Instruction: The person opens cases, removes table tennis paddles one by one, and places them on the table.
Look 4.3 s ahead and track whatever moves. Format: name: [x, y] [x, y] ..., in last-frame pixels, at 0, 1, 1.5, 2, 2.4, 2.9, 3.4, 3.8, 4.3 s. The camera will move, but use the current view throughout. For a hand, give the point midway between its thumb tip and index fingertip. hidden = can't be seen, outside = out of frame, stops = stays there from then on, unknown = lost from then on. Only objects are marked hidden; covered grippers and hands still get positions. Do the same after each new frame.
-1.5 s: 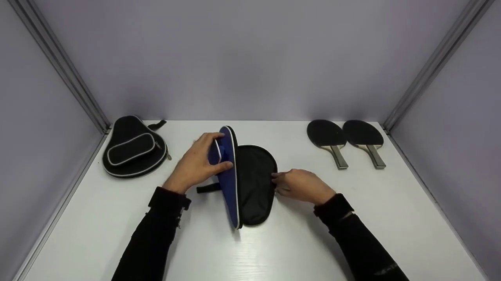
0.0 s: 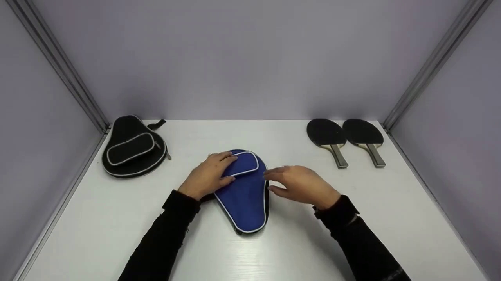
blue paddle case: [242, 187] [246, 182] [256, 168] [269, 155] [278, 147] [282, 143] stops
left hand: [236, 166] [236, 166] [236, 167] [234, 165] [233, 164] [230, 161] [214, 151] [183, 144] [153, 147]
right hand: [267, 183] [252, 214] [261, 197] [271, 183] [277, 173] [283, 169] [284, 170] [282, 168] [279, 168]

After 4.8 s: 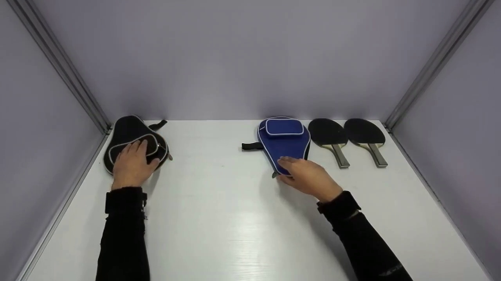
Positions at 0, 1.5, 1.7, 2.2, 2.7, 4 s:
black paddle case: hidden [172, 155] [176, 157] [183, 162] [196, 166] [212, 175]

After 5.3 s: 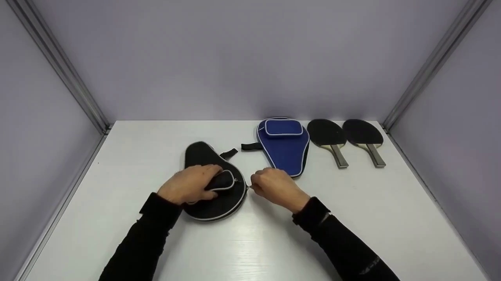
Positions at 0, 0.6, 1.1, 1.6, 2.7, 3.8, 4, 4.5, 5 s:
black paddle case: [212, 183] [213, 180] [214, 177] [216, 178] [220, 180] [219, 174] stops
left hand: [220, 181] [221, 177] [223, 170] [229, 171] [218, 180] [218, 172] stops
right hand: [256, 186] [256, 195] [255, 194] [262, 179] [266, 174] [266, 180] [265, 182] [261, 187] [265, 178]

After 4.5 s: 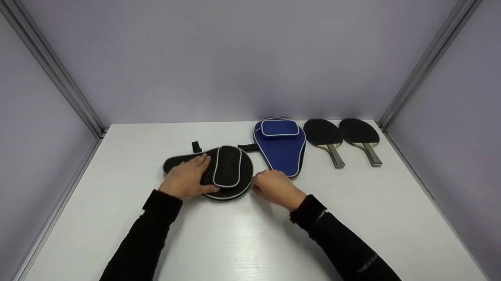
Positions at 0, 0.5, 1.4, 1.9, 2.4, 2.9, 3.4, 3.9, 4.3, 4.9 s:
black paddle case: [214, 173] [216, 174] [219, 178] [217, 174] [217, 171] [217, 172] [222, 178] [228, 187] [229, 191] [227, 191]
left hand: [215, 172] [214, 175] [213, 183] [213, 179] [213, 177] [213, 178] [217, 185] [224, 197] [224, 201] [241, 197]
right hand: [258, 189] [262, 179] [266, 176] [263, 181] [257, 189] [255, 186] [264, 178] [269, 173] [269, 171] [264, 171]

